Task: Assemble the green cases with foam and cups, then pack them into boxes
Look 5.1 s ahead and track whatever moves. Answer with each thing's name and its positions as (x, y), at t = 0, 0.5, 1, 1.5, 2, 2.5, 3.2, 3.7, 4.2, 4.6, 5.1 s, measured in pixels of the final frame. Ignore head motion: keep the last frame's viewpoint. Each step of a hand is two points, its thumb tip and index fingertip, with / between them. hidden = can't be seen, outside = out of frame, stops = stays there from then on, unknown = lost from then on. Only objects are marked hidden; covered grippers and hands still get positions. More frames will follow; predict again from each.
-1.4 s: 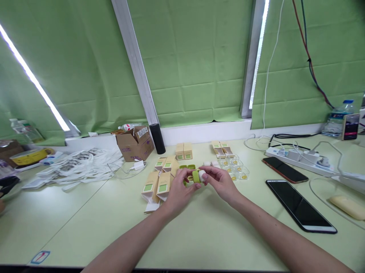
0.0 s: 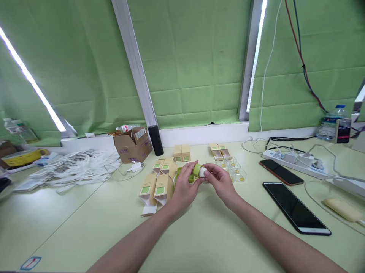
green case with gold ring: (196, 170) (196, 174) (194, 170) (195, 173) (195, 171) (193, 174) (194, 175) stops
white foam piece: (202, 172) (202, 175) (199, 172) (201, 176) (200, 176) (198, 176) stops
left hand: (203, 176)/(200, 162) (198, 181)/(196, 163) (197, 177)/(194, 164) (201, 178)/(196, 165) (198, 175)/(196, 166) (201, 178)/(196, 167) (201, 177)/(200, 169) (203, 176)/(203, 171) (202, 176)/(203, 176) (200, 175)/(201, 170) (203, 178)/(202, 171)
right hand: (204, 170)/(203, 168) (202, 173)/(200, 171) (200, 178)/(199, 170) (202, 181)/(198, 173) (203, 179)/(197, 170) (204, 180)/(196, 168) (204, 180)/(196, 173) (205, 181)/(197, 171) (206, 181)/(197, 170) (204, 182)/(195, 171) (202, 182)/(195, 170)

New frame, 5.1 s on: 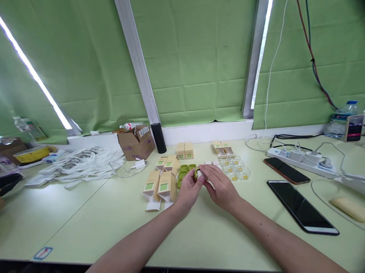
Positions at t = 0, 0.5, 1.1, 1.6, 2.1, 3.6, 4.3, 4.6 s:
green case with gold ring: (196, 174) (201, 172) (202, 173) (201, 173) (200, 169) (190, 166) stops
white foam piece: (200, 175) (201, 174) (203, 168) (206, 167) hidden (191, 169) stops
clear cup with yellow sticker: (234, 176) (234, 176) (234, 176) (234, 176) (234, 176) (230, 175) (212, 173) (206, 173)
left hand: (206, 175)/(205, 168) (202, 174)/(206, 172) (196, 170)/(204, 171) (198, 178)/(203, 168) (201, 174)/(198, 166) (181, 161)/(194, 165) stops
right hand: (205, 179)/(198, 167) (204, 179)/(201, 166) (204, 175)/(206, 163) (206, 170)/(208, 166) (204, 177)/(204, 166) (229, 177)/(228, 175) (212, 169)/(213, 175) (207, 168)/(206, 167)

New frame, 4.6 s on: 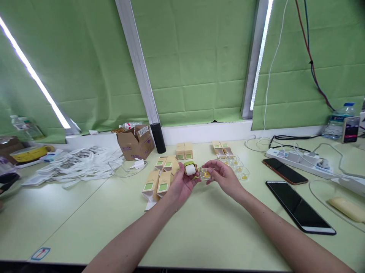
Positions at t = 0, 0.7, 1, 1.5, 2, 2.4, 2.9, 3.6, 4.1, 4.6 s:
green case with gold ring: (190, 166) (191, 168) (193, 169) (191, 167) (191, 166) (189, 164) (193, 166) (197, 169) (199, 171) (201, 171)
white foam piece: (190, 170) (192, 172) (195, 174) (193, 171) (193, 170) (191, 167) (196, 170) (200, 173) hidden hidden
left hand: (181, 160)/(194, 166) (183, 162)/(194, 167) (187, 163)/(196, 166) (185, 163)/(192, 169) (189, 165)/(191, 166) (188, 164)/(181, 159) (192, 166)/(186, 159) (196, 169)/(190, 161) (199, 173)/(193, 163) (203, 176)/(196, 166)
right hand: (207, 168)/(206, 167) (205, 172)/(205, 160) (202, 176)/(207, 158) (218, 161)/(213, 163) (218, 161)/(211, 165) (205, 177)/(208, 167) (199, 185)/(204, 171) (198, 184)/(206, 171) (197, 185)/(206, 172) (198, 184)/(209, 169)

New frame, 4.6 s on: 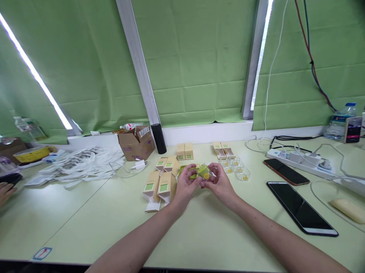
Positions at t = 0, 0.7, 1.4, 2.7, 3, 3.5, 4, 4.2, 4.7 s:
green case with gold ring: (202, 171) (201, 172) (208, 165) (203, 188) (204, 191) (202, 189) (204, 193) stops
clear cup with yellow sticker: (206, 175) (203, 174) (210, 169) (205, 194) (206, 197) stops
small tan box with green label: (218, 149) (218, 149) (218, 149) (218, 149) (216, 147) (216, 146) (193, 146) (190, 159) (199, 164)
left hand: (203, 177)/(196, 167) (201, 173)/(197, 169) (193, 170)/(194, 172) (206, 198)/(208, 185) (206, 200)/(209, 189) (208, 192)/(207, 181) (189, 163)/(188, 160) (189, 164)/(187, 158) (198, 175)/(187, 159)
right hand: (199, 184)/(209, 169) (201, 179)/(203, 167) (216, 166)/(210, 167) (229, 160)/(222, 156) (223, 159)/(217, 158) (218, 156)/(214, 156) (209, 173)/(197, 161) (209, 188)/(195, 177) (211, 176)/(213, 158)

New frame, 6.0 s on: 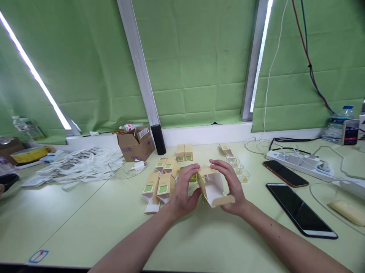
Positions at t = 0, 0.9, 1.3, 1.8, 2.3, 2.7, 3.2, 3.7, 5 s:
small tan box with green label: (211, 185) (202, 168) (205, 169) (202, 167) (202, 167) (205, 166) (203, 165) stops
left hand: (200, 186)/(200, 173) (197, 174)/(189, 165) (199, 180)/(201, 170) (199, 176)/(198, 168) (202, 176)/(199, 169) (205, 189)/(202, 165) (202, 180)/(198, 167) (199, 176)/(195, 168) (201, 177)/(197, 172)
right hand: (213, 186)/(212, 169) (210, 180)/(202, 172) (214, 173)/(207, 166) (208, 180)/(205, 166) (208, 177)/(205, 166) (211, 173)/(208, 163) (209, 177)/(205, 165) (207, 183)/(204, 167) (208, 178)/(203, 168)

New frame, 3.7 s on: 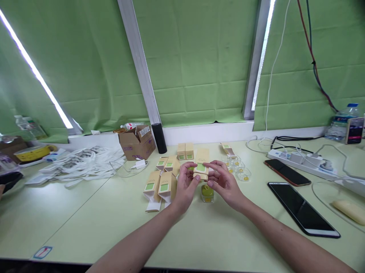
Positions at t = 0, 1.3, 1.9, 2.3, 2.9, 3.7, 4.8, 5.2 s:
green case with gold ring: (207, 191) (207, 191) (207, 191) (207, 191) (207, 190) (215, 183) (215, 165) (205, 173)
clear cup with yellow sticker: (208, 198) (208, 198) (208, 198) (208, 198) (207, 197) (214, 189) (211, 166) (200, 177)
small tan box with green label: (202, 162) (202, 163) (204, 155) (197, 157) (189, 163) (202, 187) (201, 187) (202, 191)
left hand: (200, 175)/(196, 167) (202, 176)/(198, 170) (199, 177)/(198, 162) (196, 174)/(192, 161) (192, 169)/(184, 161) (197, 194)/(196, 173) (197, 181)/(197, 171) (196, 182)/(197, 169)
right hand: (208, 181)/(205, 165) (209, 176)/(204, 167) (209, 176)/(205, 163) (207, 190)/(199, 173) (208, 198)/(203, 183) (221, 191)/(210, 176) (217, 169)/(216, 160) (209, 177)/(206, 169)

